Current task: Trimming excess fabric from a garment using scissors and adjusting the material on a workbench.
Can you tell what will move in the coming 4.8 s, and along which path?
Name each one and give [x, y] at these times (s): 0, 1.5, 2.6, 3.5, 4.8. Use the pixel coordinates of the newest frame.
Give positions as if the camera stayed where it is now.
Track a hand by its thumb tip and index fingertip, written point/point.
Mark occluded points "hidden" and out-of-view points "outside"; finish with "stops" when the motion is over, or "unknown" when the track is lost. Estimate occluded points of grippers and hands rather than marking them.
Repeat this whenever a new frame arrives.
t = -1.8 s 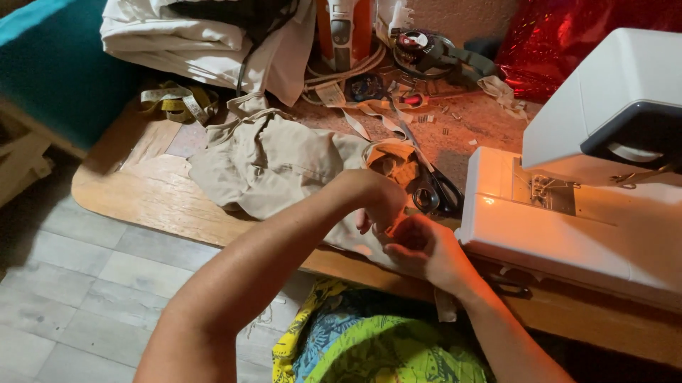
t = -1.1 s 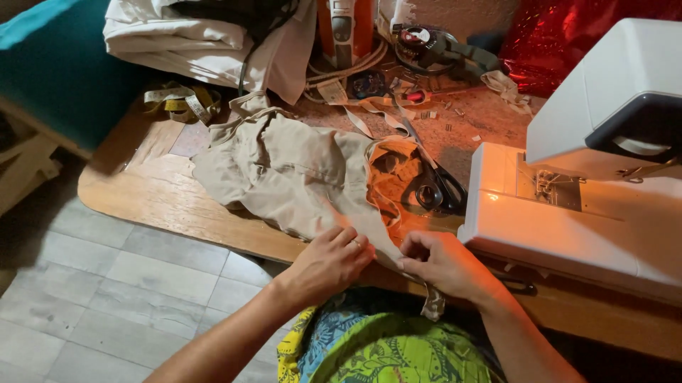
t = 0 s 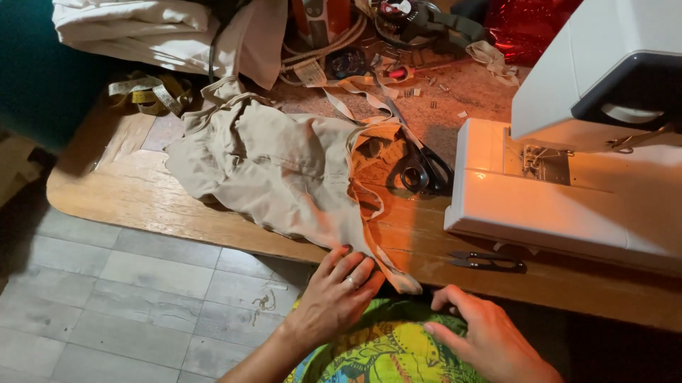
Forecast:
left hand: [373, 283]/[380, 273] [386, 306]/[390, 300] [395, 284]/[399, 291] [365, 263]/[375, 277] [425, 327]/[430, 322]
right hand: [425, 327]/[433, 311] [417, 321]/[422, 321] [423, 320]/[432, 327] [435, 335]/[432, 329] [437, 338]/[443, 322]

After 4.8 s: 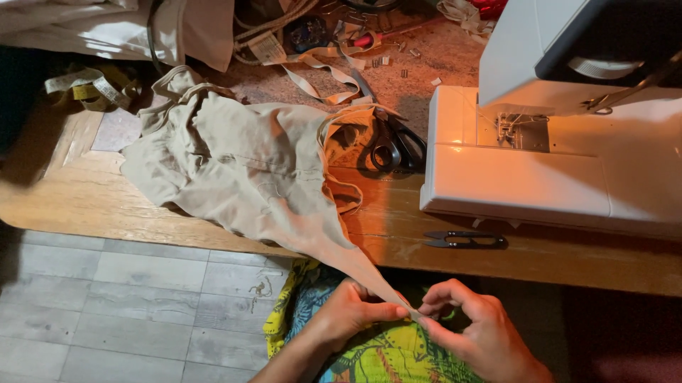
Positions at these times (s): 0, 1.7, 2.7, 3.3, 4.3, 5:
beige garment: [250, 172] [236, 172] [240, 171] stops
large black-handled scissors: [391, 128] [391, 128] [368, 171] [500, 284] [439, 229] [439, 229]
left hand: [406, 314]/[412, 308] [387, 281]/[391, 285] [374, 282]/[376, 287] [375, 272]/[374, 282] [378, 283]/[383, 284] [382, 286]/[384, 289]
right hand: [420, 323]/[426, 306] [501, 245]/[498, 235] [363, 176]/[374, 156] [509, 341]/[504, 273] [402, 301]/[409, 283] [396, 305]/[409, 296]

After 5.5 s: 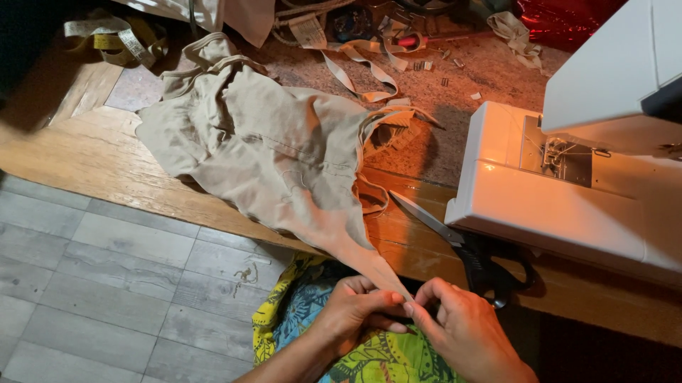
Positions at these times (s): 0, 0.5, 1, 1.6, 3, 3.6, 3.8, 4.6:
large black-handled scissors: [469, 249] [469, 249] [469, 249] [466, 246] [475, 338] [471, 337] [472, 339] [457, 331]
right hand: [410, 310]/[419, 311] [416, 312]/[421, 308] [467, 288]/[478, 277] [484, 294]/[490, 257] outside/[492, 339] outside/[489, 338] outside/[488, 334] [453, 377]/[467, 339]

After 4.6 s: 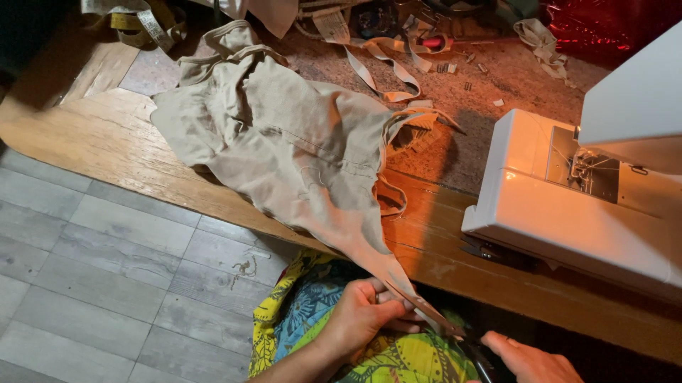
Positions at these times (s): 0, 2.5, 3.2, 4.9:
beige garment: [290, 144] [326, 173] stops
large black-handled scissors: [465, 337] hidden [484, 351] [461, 329]
left hand: [411, 303]/[416, 298] [424, 280]/[424, 267] [421, 286]/[427, 271] [417, 281]/[426, 268]

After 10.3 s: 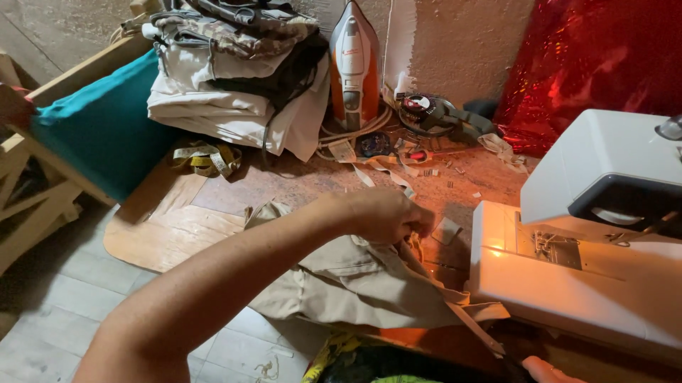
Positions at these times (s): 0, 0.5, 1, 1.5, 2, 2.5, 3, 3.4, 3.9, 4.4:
beige garment: [352, 277] [348, 282] [345, 285] [351, 295] [350, 296] [369, 331] [385, 344] [415, 358] outside outside
large black-handled scissors: hidden hidden hidden hidden [500, 342] [545, 364] outside outside outside outside
left hand: [411, 235]/[415, 239] [411, 252]/[397, 259] [384, 279]/[389, 267] [386, 274]/[385, 260] [396, 249]/[392, 250] [425, 289]/[400, 272] [450, 332]/[419, 301] [443, 342]/[418, 327] outside/[414, 360] [465, 372]/[421, 356]

